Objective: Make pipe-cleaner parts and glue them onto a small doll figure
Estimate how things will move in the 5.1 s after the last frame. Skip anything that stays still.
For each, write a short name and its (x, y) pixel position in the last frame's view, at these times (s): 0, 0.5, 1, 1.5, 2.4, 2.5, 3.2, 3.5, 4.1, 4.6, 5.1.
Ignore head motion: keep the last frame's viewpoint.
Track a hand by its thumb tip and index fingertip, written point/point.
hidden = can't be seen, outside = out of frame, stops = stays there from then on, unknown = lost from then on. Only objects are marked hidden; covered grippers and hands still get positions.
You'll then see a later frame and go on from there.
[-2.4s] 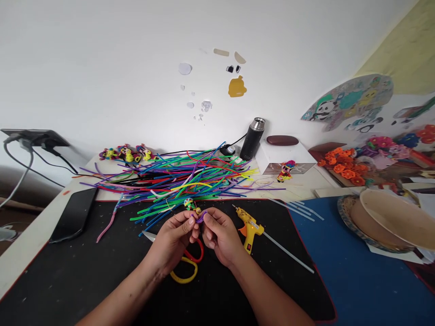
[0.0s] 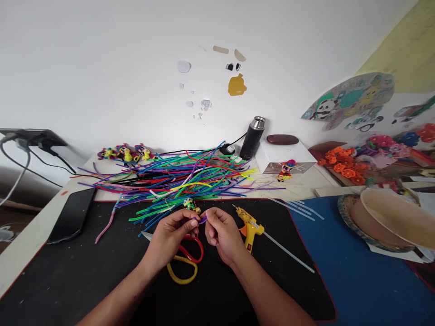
small folded purple pipe-cleaner piece: (202, 220) (202, 218) (202, 217) (198, 218) (194, 220) (193, 221) stops
left hand: (201, 220)/(200, 221) (200, 221)/(199, 221) (200, 220)/(199, 220) (196, 216)/(198, 217) (178, 207)/(181, 203) (171, 205)/(174, 204) (163, 209)/(168, 208) (161, 209)/(167, 210) (158, 206)/(165, 208) (161, 207)/(167, 208) (179, 223)/(194, 208)
right hand: (207, 209)/(206, 219) (210, 207)/(202, 215) (210, 207)/(204, 217) (202, 213)/(201, 220) (197, 217)/(199, 224) (196, 217)/(198, 224) (189, 220)/(195, 228) stops

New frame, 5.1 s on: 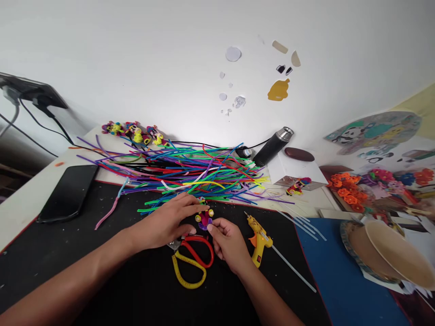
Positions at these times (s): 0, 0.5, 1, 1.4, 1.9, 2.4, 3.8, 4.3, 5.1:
left hand: (194, 224)/(211, 211) (198, 225)/(215, 223) (201, 223)/(212, 224) (204, 221)/(211, 224) (203, 220)/(211, 225) (203, 223)/(214, 223) (205, 222)/(211, 223) (207, 222)/(210, 224) (203, 224)/(204, 223)

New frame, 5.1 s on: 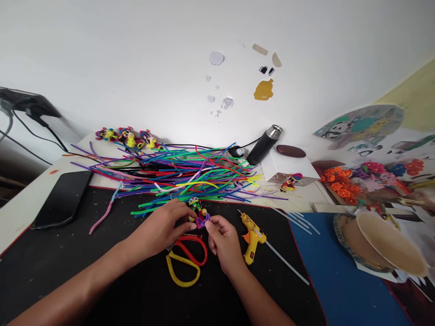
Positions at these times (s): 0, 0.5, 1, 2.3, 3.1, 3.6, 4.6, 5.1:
small folded purple pipe-cleaner piece: (202, 222) (203, 223) (203, 227) (204, 208) (191, 202) (194, 205) (250, 186) (225, 166)
yellow pipe cleaner with bent tip: hidden hidden hidden hidden (246, 181) (259, 180) (242, 223) (225, 190)
left hand: (195, 223)/(197, 222) (203, 222)/(200, 228) (204, 228)/(200, 234) (207, 211)/(200, 214) (195, 206)/(188, 211) (197, 209)/(189, 213) (257, 189)/(246, 193) (237, 165)/(226, 169)
right hand: (206, 220)/(206, 228) (204, 223)/(203, 230) (205, 223)/(203, 229) (227, 196)/(223, 201) (256, 179)/(254, 177) (275, 183)/(273, 183) (243, 243)/(249, 250) (240, 213)/(240, 219)

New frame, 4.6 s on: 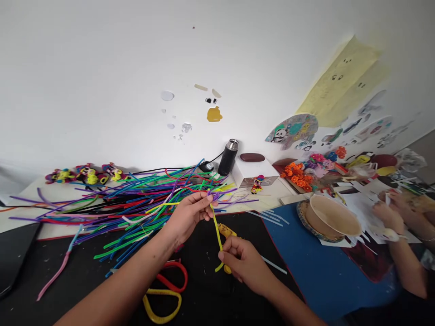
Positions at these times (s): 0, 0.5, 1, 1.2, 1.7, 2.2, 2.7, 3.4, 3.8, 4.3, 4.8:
small folded purple pipe-cleaner piece: (211, 196) (192, 183) (180, 190) (181, 202) (216, 195) (212, 189) (216, 193) (149, 222) (161, 222) (180, 222) (209, 194)
yellow pipe cleaner with bent tip: (217, 233) (200, 204) (194, 200) stops
short yellow pipe cleaner: hidden hidden (219, 188) (218, 189) (220, 186) (234, 175) (241, 192) (204, 196) (203, 207) stops
left hand: (215, 197)/(210, 203) (202, 180)/(195, 185) (189, 196)/(182, 200) (188, 205)/(183, 208) (219, 198)/(220, 200) (216, 191)/(214, 194) (218, 194)/(214, 197) (151, 223)/(148, 227) unknown
right hand: (216, 251)/(225, 256) (214, 224)/(216, 230) (226, 188)/(224, 186) (226, 190)/(224, 189) (225, 187)/(224, 188) (246, 188)/(245, 190) (240, 207)/(240, 212) (213, 204)/(211, 207) (229, 187)/(227, 186) (229, 184)/(229, 183) (232, 186)/(232, 185)

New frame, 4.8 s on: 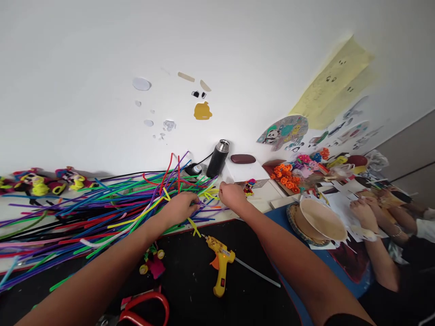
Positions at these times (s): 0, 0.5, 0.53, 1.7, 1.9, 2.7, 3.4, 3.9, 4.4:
small folded purple pipe-cleaner piece: (198, 203) (195, 202) (196, 200) (144, 221) (158, 243) (163, 256) (154, 253) (140, 259) (155, 266)
long yellow pipe cleaner: (210, 193) (225, 199) (226, 199) (165, 294) (183, 319) outside outside outside outside
left hand: (200, 205)/(200, 207) (197, 203)/(196, 206) (197, 203)/(196, 205) (141, 225)/(141, 228) (160, 248)/(157, 247) (163, 261)/(161, 259) (154, 258)/(156, 255) (147, 259)/(145, 256) (158, 273)/(153, 272)
right hand: (223, 191)/(222, 190) (248, 206)/(247, 207) (249, 206)/(249, 208) (184, 307)/(191, 305) (176, 291)/(177, 283) (139, 315)/(147, 312) (146, 281)/(148, 282) (155, 274)/(152, 276) (162, 264)/(165, 270)

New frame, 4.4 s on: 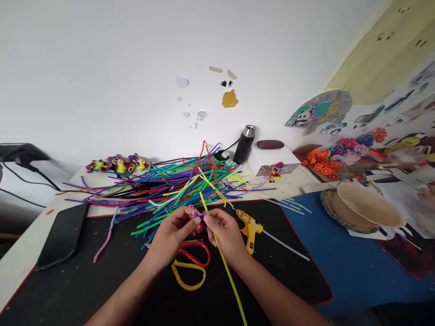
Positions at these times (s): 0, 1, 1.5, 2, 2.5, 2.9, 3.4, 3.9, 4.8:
small folded purple pipe-cleaner piece: (199, 216) (200, 223) (194, 206) (194, 205) (192, 204) (193, 204) (193, 204) (188, 186) (258, 234)
long yellow pipe cleaner: (223, 259) (225, 259) (224, 255) (221, 252) (219, 260) (219, 261) (216, 265) (185, 250) (254, 283)
left hand: (203, 218)/(198, 220) (202, 223)/(201, 224) (192, 209)/(192, 210) (191, 208)/(191, 209) (189, 207)/(190, 211) (191, 209)/(190, 210) (193, 209)/(190, 209) (188, 192)/(182, 191) (265, 240)/(259, 238)
right hand: (204, 214)/(205, 222) (203, 215)/(204, 224) (206, 214)/(200, 223) (212, 211)/(193, 226) (198, 221)/(189, 236) (196, 222)/(188, 237) (191, 226)/(182, 242) (224, 230)/(217, 241) (256, 232)/(254, 246)

